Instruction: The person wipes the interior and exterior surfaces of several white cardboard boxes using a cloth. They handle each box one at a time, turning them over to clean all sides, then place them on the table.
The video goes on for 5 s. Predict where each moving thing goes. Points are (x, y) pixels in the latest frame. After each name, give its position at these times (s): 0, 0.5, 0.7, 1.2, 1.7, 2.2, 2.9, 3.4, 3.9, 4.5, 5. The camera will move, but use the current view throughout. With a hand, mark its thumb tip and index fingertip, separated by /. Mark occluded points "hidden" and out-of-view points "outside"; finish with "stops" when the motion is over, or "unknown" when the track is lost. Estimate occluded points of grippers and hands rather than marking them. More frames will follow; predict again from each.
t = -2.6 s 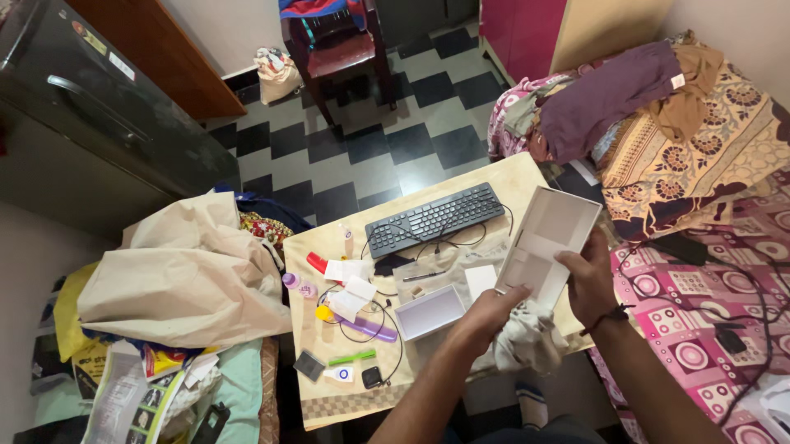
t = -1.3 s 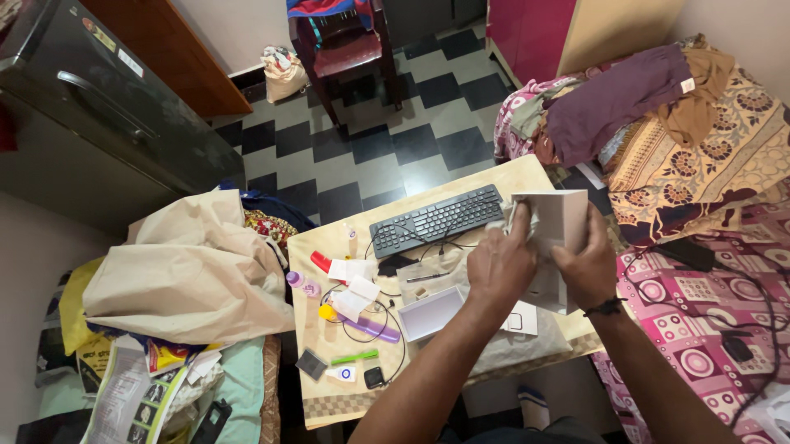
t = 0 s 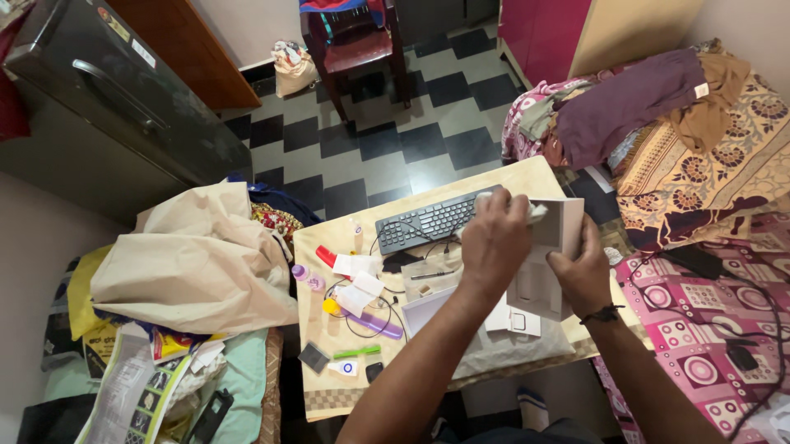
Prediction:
white box tray with compartments: (547, 257) (555, 243) (551, 247) (548, 253) (545, 265) (548, 236) (551, 245) (550, 252) (544, 257) (533, 298) (540, 265)
grey wiping cloth: (512, 210) (521, 270) (529, 289) (528, 234) (552, 213) (554, 260) (495, 288) (487, 272) (491, 312) (451, 326) (464, 304)
left hand: (521, 215)/(519, 209) (528, 297)/(527, 284) (523, 308)/(525, 301) (527, 236)/(523, 223) (552, 227)/(545, 205) (556, 275)/(562, 272) (487, 284)/(482, 280) (474, 249)/(484, 239) (523, 288)/(512, 286) (496, 305)/(492, 307) (460, 242)/(469, 257)
right hand: (553, 253)/(574, 212) (566, 243)/(590, 199) (563, 243)/(580, 203) (555, 251)/(576, 210) (578, 226)/(551, 209) (591, 222)/(551, 220) (577, 215)/(565, 198) (583, 220)/(547, 218) (577, 226)/(548, 220) (622, 248)/(569, 206) (587, 277)/(568, 222)

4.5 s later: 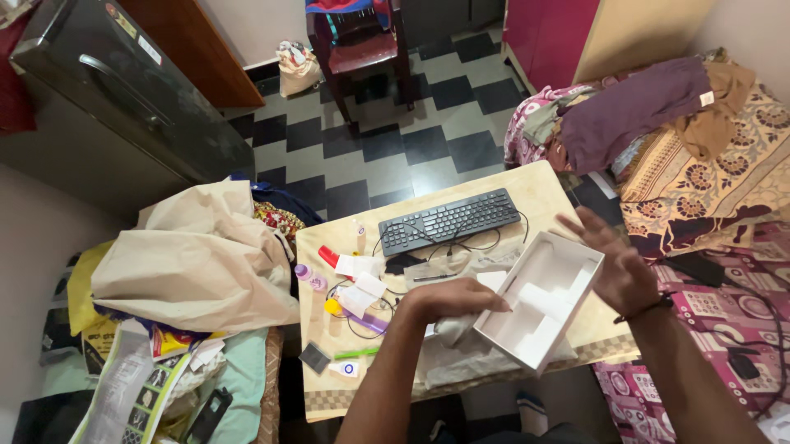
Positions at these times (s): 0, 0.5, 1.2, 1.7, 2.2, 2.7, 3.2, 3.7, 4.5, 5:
white box tray with compartments: (539, 301) (547, 269) (536, 254) (536, 246) (544, 246) (538, 246) (536, 243) (532, 235) (528, 229) (540, 236)
grey wiping cloth: (457, 328) (469, 306) (472, 273) (452, 245) (509, 243) (505, 267) (484, 247) (541, 285) (554, 275) (518, 249)
left hand: (503, 308)/(497, 310) (467, 244)/(475, 259) (470, 240)/(482, 244) (444, 233)/(446, 226) (523, 261)/(509, 232) (502, 247)/(501, 222) (481, 237)/(478, 210) (542, 277)/(549, 253) (553, 273)/(561, 248) (519, 232)/(517, 210)
right hand: (632, 252)/(578, 210) (596, 281)/(576, 225) (597, 274)/(581, 228) (586, 261)/(579, 233) (580, 257)/(580, 230) (582, 259)/(579, 233) (578, 258)/(578, 231) (581, 253)/(581, 226) (584, 250)/(581, 223) (573, 253)/(581, 230)

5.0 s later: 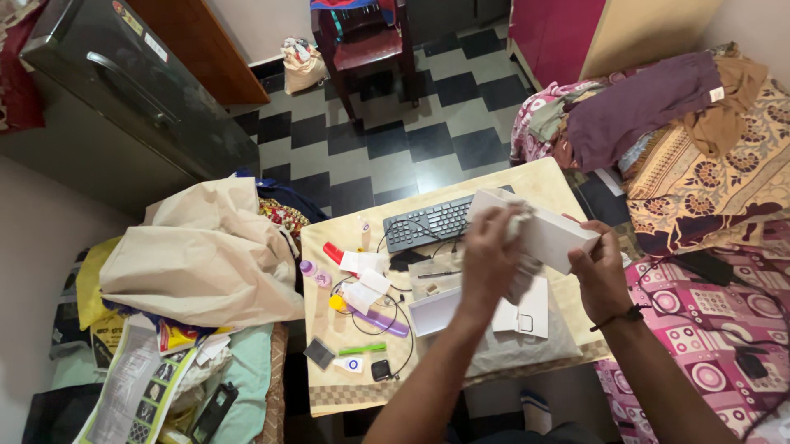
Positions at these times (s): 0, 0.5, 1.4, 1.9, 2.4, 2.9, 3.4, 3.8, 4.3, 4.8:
white box tray with compartments: (542, 233) (549, 228) (574, 253) (570, 234) (560, 237) (561, 240) (538, 222) (545, 243) (552, 244) (566, 247)
grey wiping cloth: (520, 247) (523, 272) (491, 284) (547, 238) (522, 243) (526, 247) (565, 248) (509, 243) (514, 274) (510, 284)
left hand: (521, 230)/(519, 208) (534, 279)/(540, 253) (529, 266)/(508, 214) (569, 260)/(566, 225) (525, 233)/(523, 204) (525, 231)/(522, 206) (563, 265)/(567, 236) (515, 222)/(509, 203) (501, 233)/(501, 217) (537, 258)/(491, 225)
right hand: (576, 250)/(583, 227) (597, 241)/(605, 226) (562, 281)/(584, 242) (555, 263)/(590, 233) (550, 260)/(582, 236) (549, 262)/(582, 237) (551, 259)/(581, 235) (536, 267)/(559, 237) (537, 266)/(552, 235) (525, 271)/(532, 236)

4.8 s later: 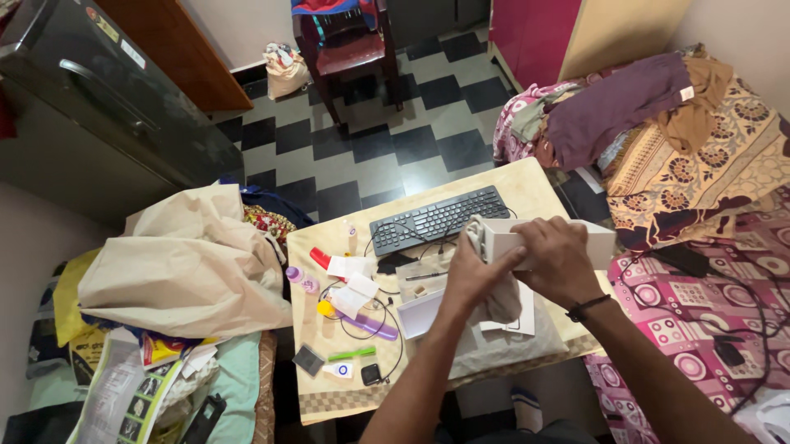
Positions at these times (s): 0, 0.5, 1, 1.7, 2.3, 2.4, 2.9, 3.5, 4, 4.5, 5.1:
white box tray with compartments: (547, 243) (514, 241) (528, 233) (532, 246) (531, 245) (533, 247) (525, 246) (503, 233) (512, 249) stops
grey wiping cloth: (494, 281) (474, 280) (454, 250) (495, 257) (497, 281) (488, 282) (485, 285) (527, 250) (480, 304) (488, 255) (442, 308)
left hand: (519, 254)/(474, 223) (467, 232)/(469, 227) (440, 232)/(447, 223) (491, 227)/(493, 216) (478, 220)/(473, 216) (491, 228)/(482, 224) (472, 225)/(466, 219) (538, 252)/(532, 235) (469, 237)/(467, 234) (517, 254)/(483, 223) (484, 286)/(467, 238)
right hand: (509, 268)/(514, 233) (554, 303)/(584, 201) (544, 262)/(570, 223) (535, 267)/(555, 232) (543, 270)/(563, 234) (541, 270)/(559, 234) (539, 272)/(554, 234) (526, 266)/(541, 221) (521, 273)/(529, 225) (512, 273)/(516, 217) (523, 273)/(552, 210)

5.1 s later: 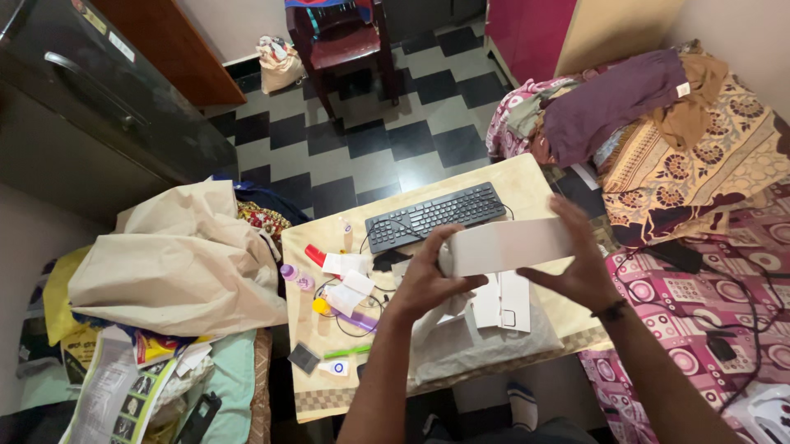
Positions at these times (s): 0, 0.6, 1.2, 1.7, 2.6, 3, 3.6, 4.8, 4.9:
white box tray with compartments: (510, 247) (530, 218) (518, 222) (497, 220) (515, 251) (532, 253) (571, 264) (550, 278) (550, 278)
grey wiping cloth: (439, 306) (448, 291) (483, 210) (564, 249) (410, 280) (419, 306) (391, 299) (356, 322) (353, 324)
left hand: (482, 284)/(465, 235) (432, 231)/(417, 214) (482, 223)/(474, 207) (537, 258)/(547, 240) (377, 266)/(380, 248) (378, 299)/(378, 286) (359, 299)/(351, 285) (325, 329)/(312, 318) (323, 333)/(310, 323)
right hand: (522, 271)/(551, 207) (552, 254)/(555, 234) (532, 242)/(536, 224) (523, 262)/(531, 244) (536, 291)/(560, 262) (550, 293)/(558, 268) (580, 286)/(586, 270) (512, 308)/(502, 297) (492, 314)/(479, 305)

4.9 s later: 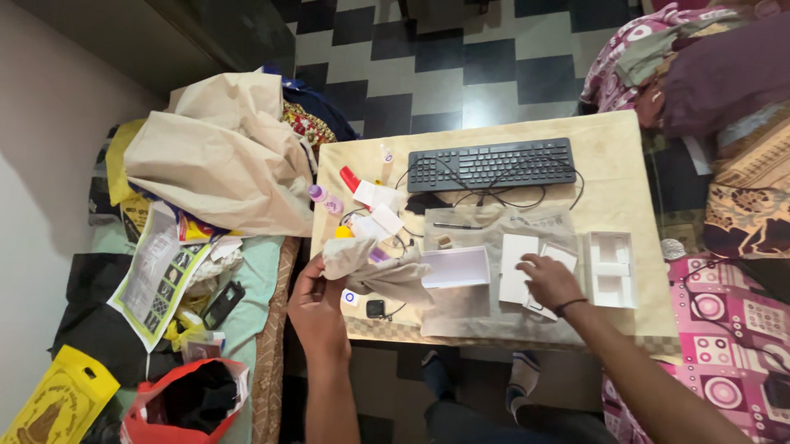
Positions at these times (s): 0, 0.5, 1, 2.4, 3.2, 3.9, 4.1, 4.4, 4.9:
grey wiping cloth: (374, 268) (395, 281) (397, 271) (434, 293) (456, 203) (510, 187) (527, 192) (523, 231) (530, 266)
white box lid: (454, 266) (445, 266) (424, 242) (467, 252) (523, 275) (531, 296) (527, 302) (520, 299) (528, 297)
left hand: (341, 270)/(331, 255) (385, 265)/(383, 250) (377, 236)/(382, 241) (442, 215)/(455, 218) (450, 222)/(425, 190) (523, 222)/(532, 201) (518, 224)/(522, 212) (514, 250)/(522, 238) (508, 296)/(519, 284)
right hand: (530, 282)/(519, 269) (502, 296)/(490, 286) (492, 268)/(487, 266) (526, 243)/(544, 198) (592, 225)/(546, 213) (585, 229)/(550, 211) (579, 230)/(542, 218) (574, 232)/(539, 219) (600, 237)/(553, 215)

